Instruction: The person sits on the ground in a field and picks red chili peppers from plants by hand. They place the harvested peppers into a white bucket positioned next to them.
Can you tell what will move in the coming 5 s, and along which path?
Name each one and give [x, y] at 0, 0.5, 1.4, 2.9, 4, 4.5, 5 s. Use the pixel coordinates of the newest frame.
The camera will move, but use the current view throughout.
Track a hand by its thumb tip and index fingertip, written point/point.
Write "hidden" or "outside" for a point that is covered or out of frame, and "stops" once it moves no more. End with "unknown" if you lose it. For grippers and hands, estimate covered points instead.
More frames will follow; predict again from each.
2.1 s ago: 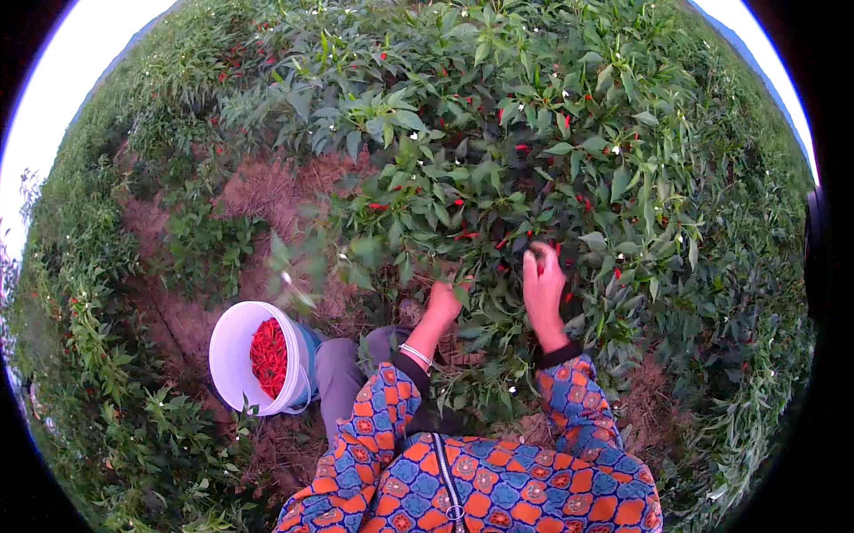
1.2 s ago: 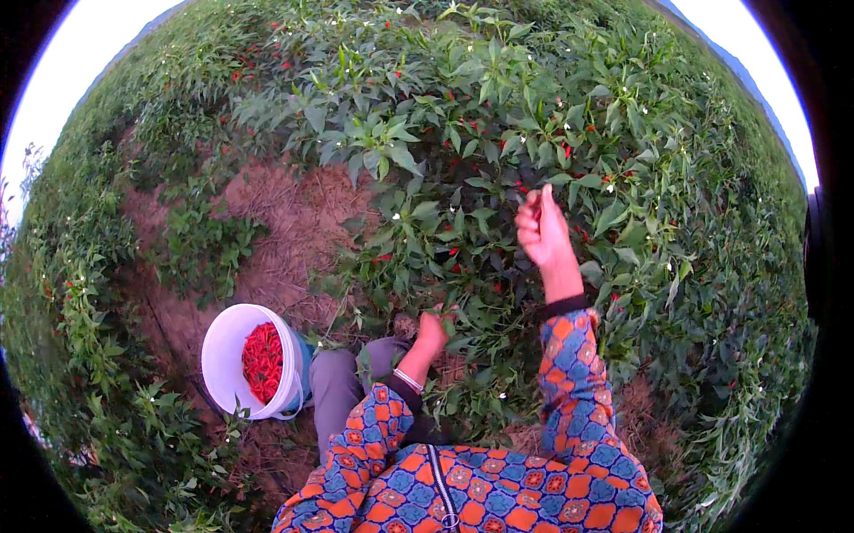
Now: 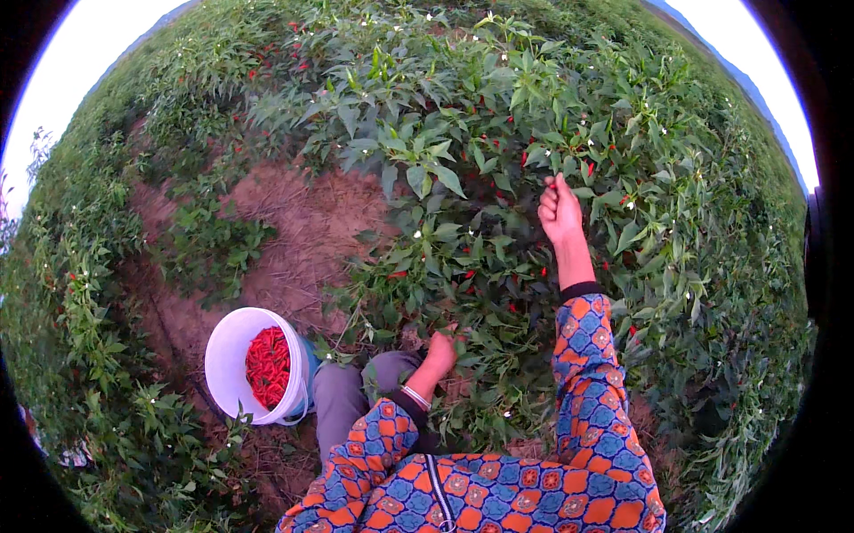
leafy chili plant branches: [414, 290] [377, 302] [410, 288] [417, 293] [430, 288] [435, 294] [434, 296]
handful of red chili peppers: [523, 198] [498, 180] hidden [494, 264] [480, 265] [484, 255] [489, 245]
left hand: [454, 331]/[457, 323] [442, 349]/[441, 336] [461, 344]/[461, 335] [459, 347]/[461, 331] [463, 314]/[462, 308] [466, 321]/[467, 322] [466, 326]/[466, 326]
right hand: [550, 176]/[539, 182] [509, 163]/[503, 167] [490, 150]/[490, 152] [495, 247]/[490, 264] [487, 250]/[483, 252] [520, 196]/[523, 196] [492, 219]/[499, 216]

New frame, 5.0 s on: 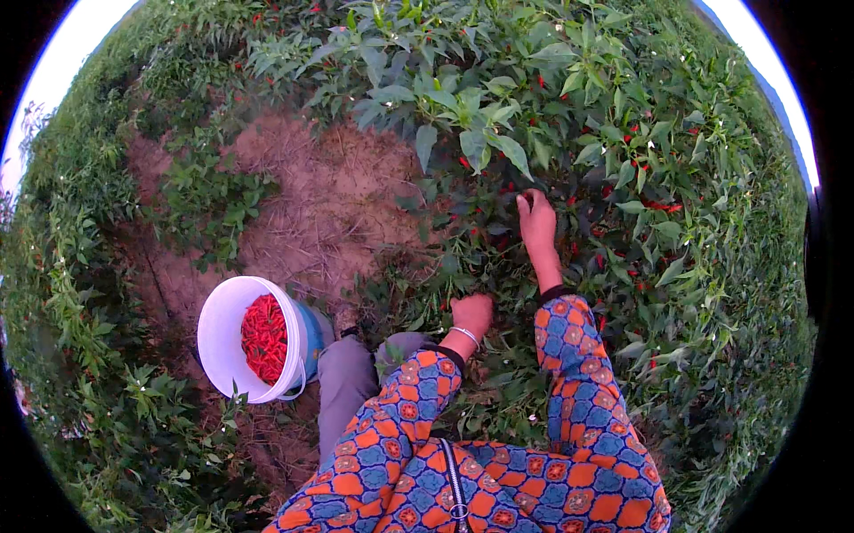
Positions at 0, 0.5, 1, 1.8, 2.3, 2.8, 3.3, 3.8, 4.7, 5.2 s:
leafy chili plant branches: [451, 273] [447, 274] [449, 276] [449, 279] [442, 277] [436, 282] [444, 278] [456, 277] stops
handful of red chili peppers: [518, 227] [524, 217] [527, 209] [525, 200] [483, 190] hidden hidden hidden hidden hidden
right hand: [525, 198]/[532, 195] [530, 197]/[521, 199] [531, 189]/[524, 190] [534, 179]/[525, 184] [480, 174]/[477, 187] [394, 179]/[396, 175] [507, 146]/[503, 145] [522, 145]/[516, 144] [486, 172]/[495, 161] [469, 160]/[470, 161]

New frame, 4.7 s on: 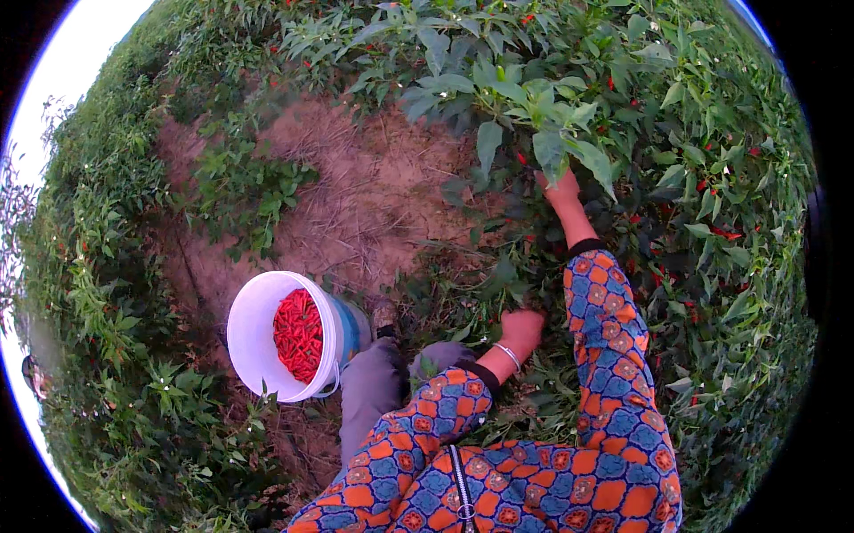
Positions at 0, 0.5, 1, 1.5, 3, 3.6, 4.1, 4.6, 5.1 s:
leafy chili plant branches: [499, 282] [504, 285] [502, 284] [496, 281] [500, 273] [504, 270] [509, 250] [532, 290] [521, 295]
handful of red chili peppers: hidden hidden hidden [580, 189] hidden [361, 289] hidden hidden hidden
left hand: [533, 325]/[538, 316] [534, 330]/[534, 328] [538, 323]/[534, 321] [526, 318]/[531, 316] [525, 317]/[528, 311] [521, 299]/[520, 294] [529, 290]/[535, 272] [575, 388]/[572, 366] [546, 371]/[558, 365]
right hand: [541, 171]/[550, 160] [525, 158]/[525, 158] [517, 155]/[528, 142] [584, 169]/[577, 173] [655, 193]/[657, 198] [369, 272]/[368, 268] [666, 361]/[685, 345] [538, 380]/[549, 361] [657, 297]/[660, 297]

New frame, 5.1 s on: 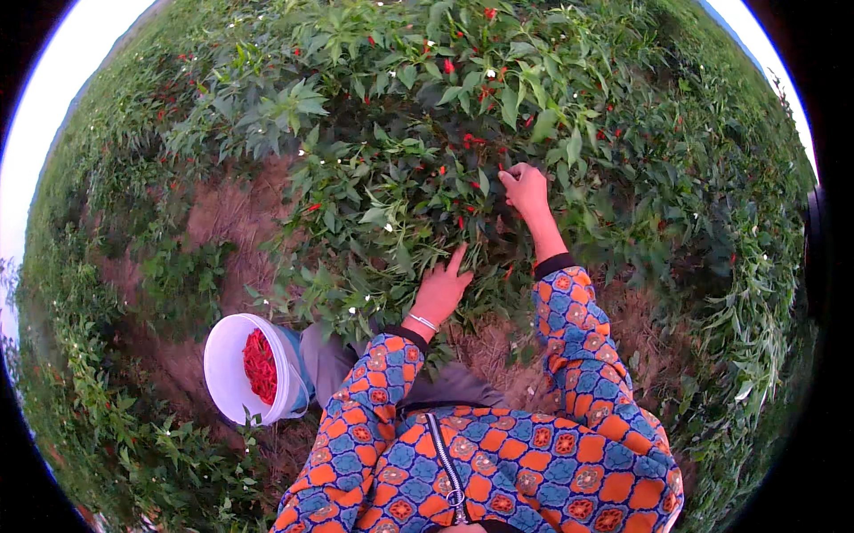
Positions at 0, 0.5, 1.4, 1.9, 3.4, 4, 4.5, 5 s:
handful of red chili peppers: hidden hidden [468, 166] [488, 155] [494, 182] [519, 222] [490, 187] [508, 193]
left hand: [457, 288]/[464, 278] [449, 292]/[458, 285] [451, 295]/[461, 284] [452, 293]/[458, 287] [454, 292]/[467, 277] [443, 280]/[441, 262] stops
right hand: [504, 172]/[512, 173] [499, 158]/[495, 159] [475, 148]/[471, 152] [489, 143]/[484, 143] [485, 184]/[488, 183] [525, 197]/[515, 195] [477, 182]/[480, 176] [515, 184]/[504, 189]

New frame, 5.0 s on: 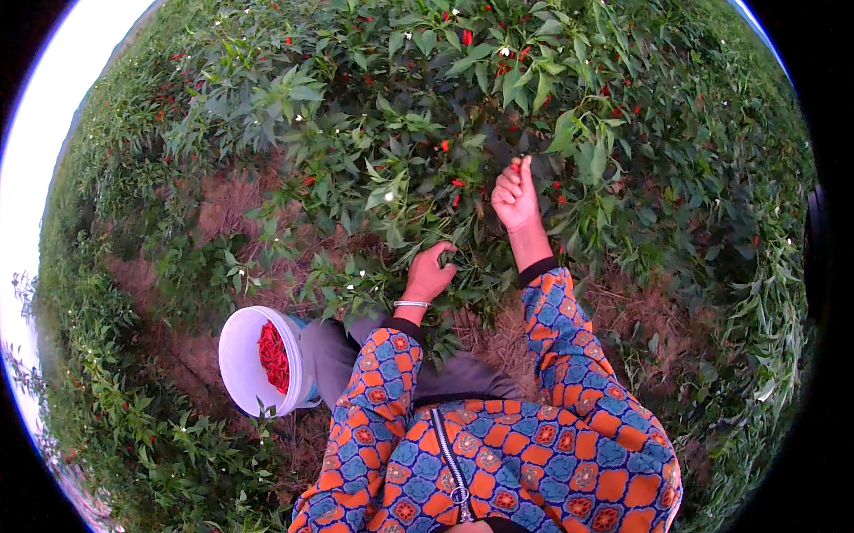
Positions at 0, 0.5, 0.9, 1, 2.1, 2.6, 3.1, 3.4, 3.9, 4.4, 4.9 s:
leafy chili plant branches: [398, 213] [395, 211] [395, 215] [396, 214] [401, 211] [400, 210] [408, 207] [405, 207] [419, 204] [405, 208] [410, 208]
handful of red chili peppers: [516, 169] [484, 192] [506, 222] [498, 211] [571, 251] [455, 280] [314, 308] hidden hidden hidden hidden
handful of red chili peppers: hidden hidden hidden hidden hidden hidden hidden hidden hidden [565, 193] [587, 200]
right hand: [524, 159]/[512, 165] [469, 186]/[470, 199] [503, 201]/[500, 205] [496, 192]/[496, 200] [580, 235]/[575, 239] [576, 241]/[575, 237] [309, 319]/[312, 324] [312, 262]/[312, 240] [561, 176]/[566, 160] [565, 171]/[560, 183] [586, 188]/[580, 179]

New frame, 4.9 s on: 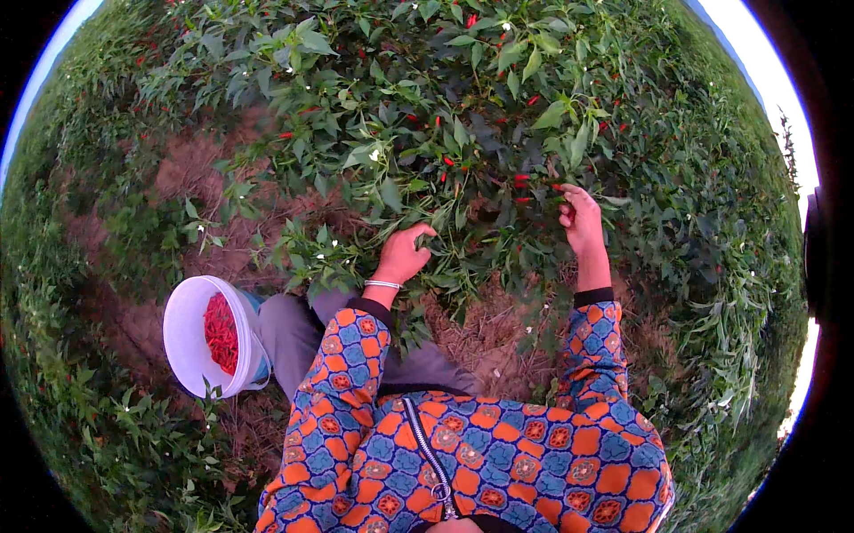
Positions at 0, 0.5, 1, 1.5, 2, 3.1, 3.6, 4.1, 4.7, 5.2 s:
leafy chili plant branches: [390, 187] [387, 188] [393, 185] [388, 188] [385, 189] [387, 190] [382, 189] [369, 186] [390, 175] [371, 178]
handful of red chili peppers: [567, 205] [549, 197] [530, 190] [548, 206] hidden [524, 168] hidden hidden hidden hidden
left hand: [424, 251]/[429, 235] [423, 251]/[429, 235] [425, 253]/[432, 236] [423, 253]/[430, 237] [425, 250]/[432, 231] [423, 253]/[429, 236] [427, 253]/[436, 234] [443, 159]/[434, 154] [446, 167]/[440, 170] [457, 185]/[432, 173]
right hand: [568, 194]/[563, 184] [548, 172]/[546, 175] [519, 175]/[530, 171] [557, 186]/[550, 197] [517, 188]/[516, 188] [533, 146]/[528, 149] [458, 83]/[456, 81] [411, 184]/[403, 169] [466, 105]/[476, 102] [508, 89]/[504, 95]

